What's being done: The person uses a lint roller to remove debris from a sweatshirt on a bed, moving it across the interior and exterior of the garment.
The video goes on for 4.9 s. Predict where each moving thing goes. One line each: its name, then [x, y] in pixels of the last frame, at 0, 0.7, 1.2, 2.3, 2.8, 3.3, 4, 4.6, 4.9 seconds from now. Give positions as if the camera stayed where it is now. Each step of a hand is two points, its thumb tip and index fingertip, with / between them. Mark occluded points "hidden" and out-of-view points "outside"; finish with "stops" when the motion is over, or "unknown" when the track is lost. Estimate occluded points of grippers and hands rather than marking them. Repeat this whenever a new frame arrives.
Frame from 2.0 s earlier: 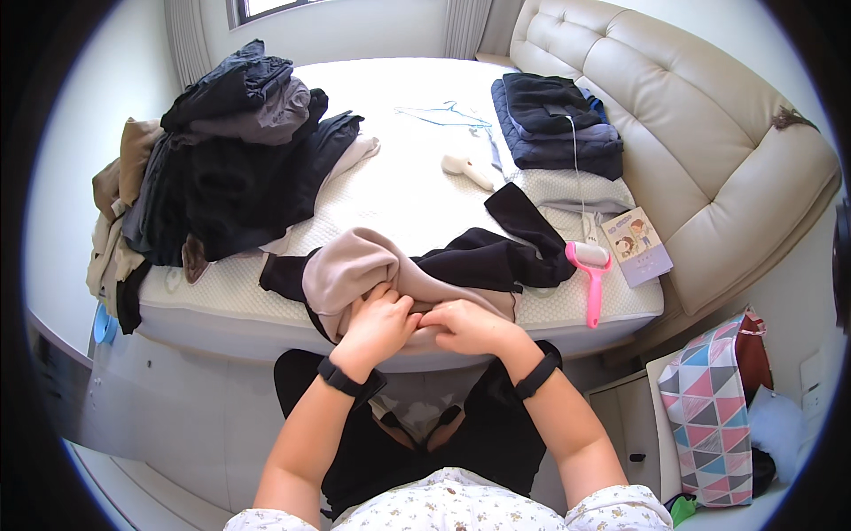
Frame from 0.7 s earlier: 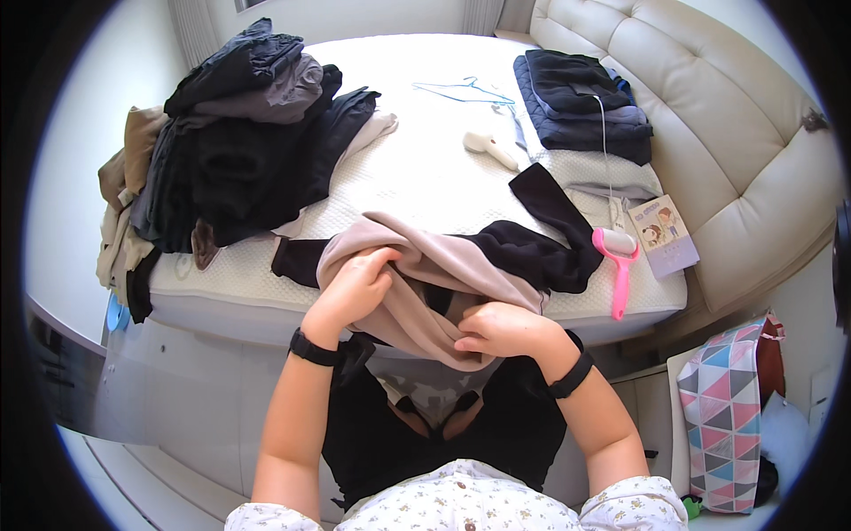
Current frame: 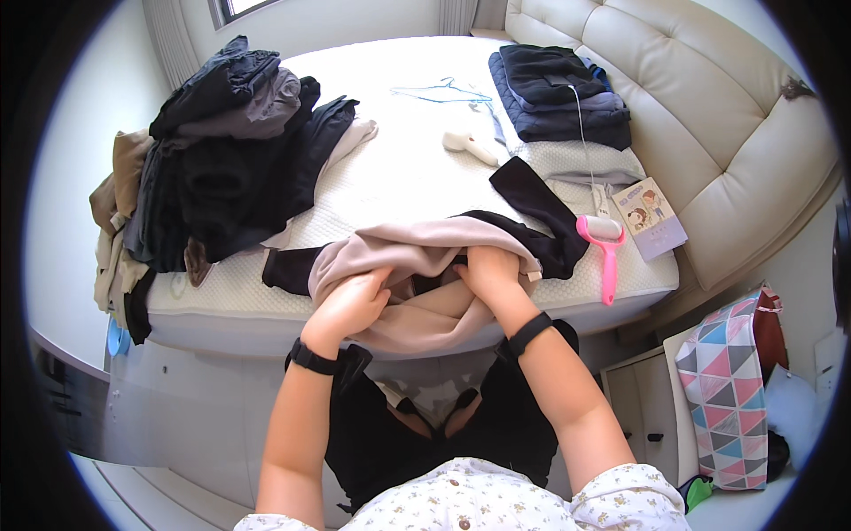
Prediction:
black sweatshirt with beige lining: [425, 265] [436, 259] [440, 266] [458, 53] [406, 165] [348, 332] [446, 236] [426, 245] [444, 222]
left hand: [387, 290]/[397, 263] [435, 286]/[392, 210] [372, 198]/[386, 188] unknown
right hand: [468, 264]/[473, 236] [480, 253]/[462, 216] [574, 206]/[587, 198] [508, 218]/[518, 163] [524, 264]/[522, 199] [439, 379]/[419, 349] [510, 321]/[523, 277] [511, 281]/[505, 250] [538, 262]/[568, 220]

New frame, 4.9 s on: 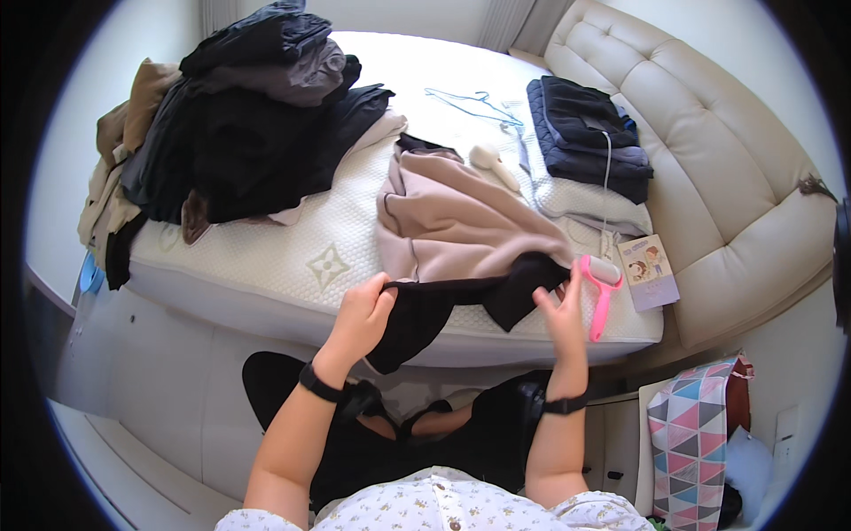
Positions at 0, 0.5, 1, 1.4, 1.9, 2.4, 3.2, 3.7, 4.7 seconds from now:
black sweatshirt with beige lining: [459, 239] [474, 253] [463, 269] [467, 283] [481, 276] [468, 263] [468, 260] [462, 261] [462, 266]
left hand: [389, 293]/[387, 294] [401, 303]/[401, 305] [461, 390]/[453, 383] [410, 337]/[403, 310] [412, 295]/[424, 257] [416, 279]/[424, 268] [434, 275]/[444, 256] [451, 292]/[444, 283] [449, 310]/[449, 285]
right hand: [538, 293]/[573, 259] [406, 372]/[402, 374] [469, 321]/[467, 308] [510, 340]/[501, 321] [456, 333]/[477, 292] [458, 292]/[460, 281] [476, 293]/[471, 277] [468, 314]/[469, 284] [437, 333]/[448, 295]

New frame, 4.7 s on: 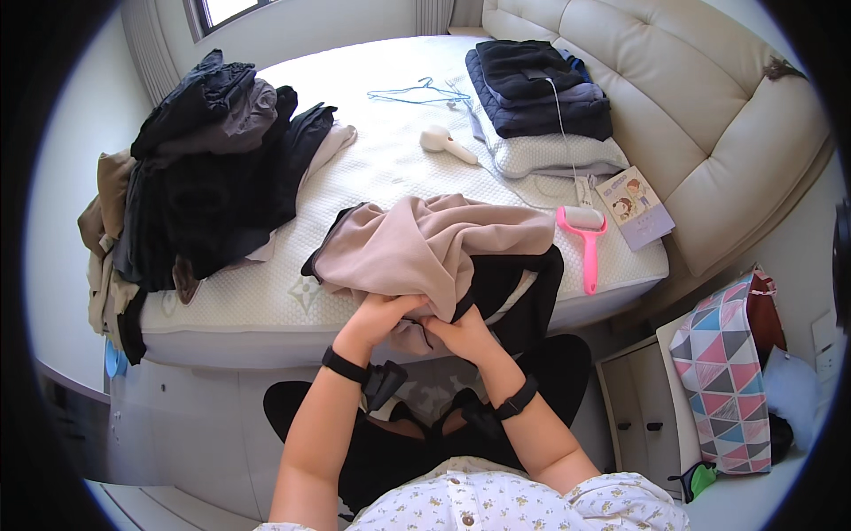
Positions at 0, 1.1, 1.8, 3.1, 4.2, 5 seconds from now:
black sweatshirt with beige lining: [432, 252] [414, 262] [418, 235] [449, 257] [446, 254] [453, 253]
left hand: [427, 298]/[425, 274] [419, 330]/[413, 284] [325, 276]/[322, 246] [386, 336]/[375, 312] [361, 338]/[351, 334] [355, 341]/[362, 336]
right hand: [424, 324]/[428, 284] [421, 255]/[427, 238] [460, 228]/[468, 213] [408, 298]/[419, 287] [429, 295]/[421, 295] [412, 297]/[420, 299]

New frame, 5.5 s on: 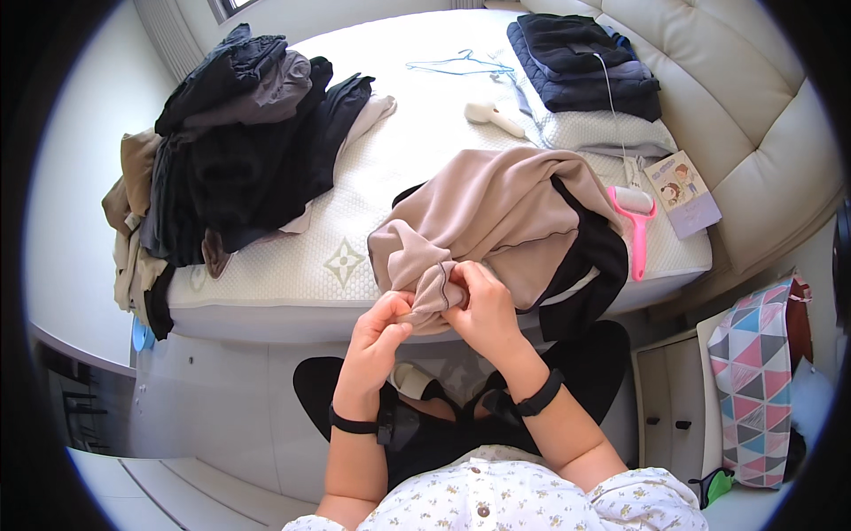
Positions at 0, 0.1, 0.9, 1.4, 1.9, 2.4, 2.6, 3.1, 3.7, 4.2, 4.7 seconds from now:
black sweatshirt with beige lining: [499, 228] [498, 230] [497, 226] [500, 222] [492, 222] [497, 228] [489, 227] [480, 153] [479, 190] [477, 190] [483, 194]
left hand: [409, 325]/[411, 323] [403, 326]/[408, 323] [386, 306]/[384, 301] [378, 305]/[387, 311] [383, 300]/[393, 286] [420, 307]/[427, 290] [421, 322]/[427, 295] [272, 296]/[281, 296] [361, 326]/[370, 322] [365, 309]/[372, 306] [357, 301]/[369, 296]
right hand: [444, 298]/[453, 285] [453, 287]/[455, 283] [431, 283]/[430, 282] [392, 318]/[397, 315] [397, 321]/[402, 319] [426, 264]/[420, 252] [429, 257]/[421, 250] [499, 108]/[491, 111] [376, 301]/[376, 287] [397, 286]/[388, 291] [402, 299]/[411, 288]

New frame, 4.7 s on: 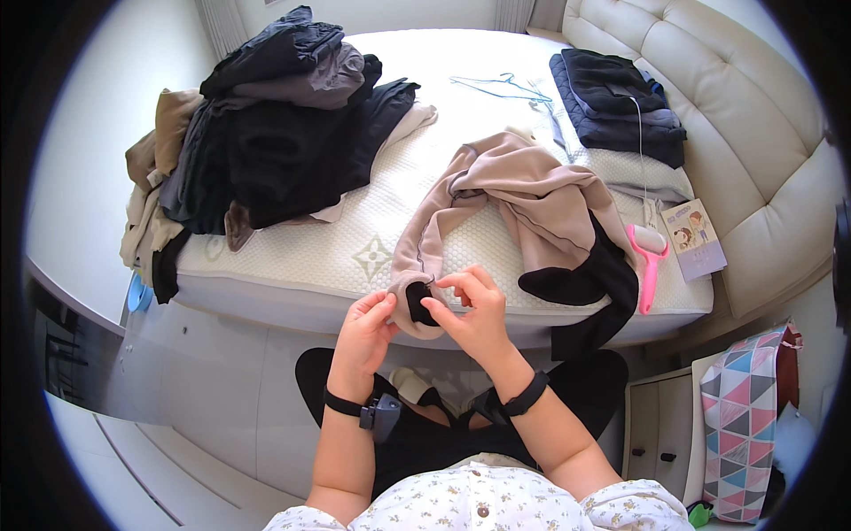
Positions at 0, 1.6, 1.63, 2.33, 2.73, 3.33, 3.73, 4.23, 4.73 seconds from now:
black sweatshirt with beige lining: [525, 212] [534, 213] [535, 213] [517, 199] [535, 230] [479, 247] [469, 249] [440, 250] [435, 255]
left hand: [388, 294]/[400, 291] [390, 304]/[397, 281] [382, 297]/[393, 279] [271, 169]/[284, 147] [406, 249]/[413, 237] [329, 244]/[317, 239] [377, 261]/[355, 233] [442, 299]/[441, 298] [447, 338]/[437, 307]
right hand: [435, 298]/[445, 289] [432, 324]/[427, 314] [438, 317]/[435, 306] [572, 236]/[598, 243] [444, 282]/[437, 279] [587, 298]/[612, 277] [551, 306]/[558, 271] [477, 331]/[464, 309] [469, 307]/[454, 255]

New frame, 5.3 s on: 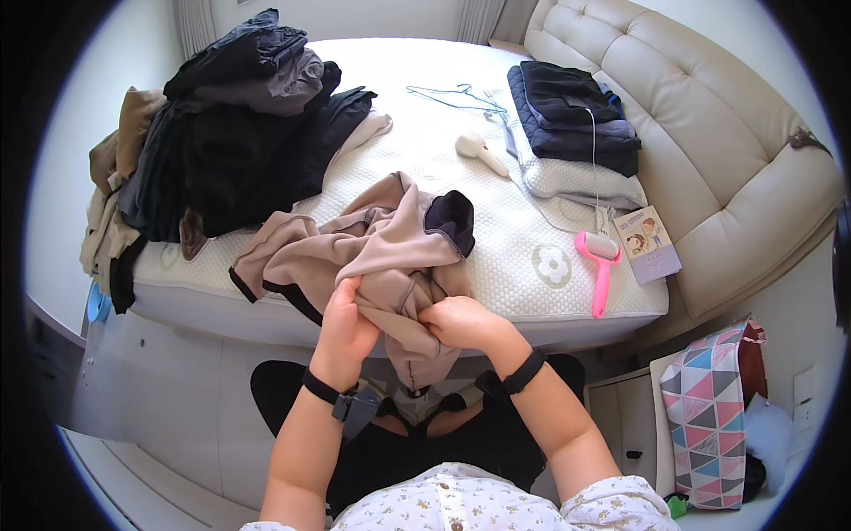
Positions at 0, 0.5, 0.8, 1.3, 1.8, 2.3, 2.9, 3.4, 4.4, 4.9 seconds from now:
black sweatshirt with beige lining: [379, 272] [382, 265] [398, 240] [409, 243] [406, 250] [420, 255] [418, 253] [425, 252] [417, 260] [417, 257]
left hand: [360, 273]/[380, 257] [344, 294]/[346, 277] [376, 336]/[379, 315] [448, 316]/[412, 259] [441, 328]/[441, 305] [424, 302]/[355, 252] [447, 325]/[415, 273] [460, 336]/[414, 264] [411, 306]/[400, 272] [436, 323]/[421, 280]
right hand: [427, 324]/[427, 321] [417, 314]/[408, 297] [489, 189]/[463, 173] [468, 276]/[445, 260] [450, 286]/[447, 272] [477, 283]/[466, 265] [443, 304]/[440, 282] [409, 330]/[405, 308] [441, 326]/[442, 321] [446, 332]/[438, 305]

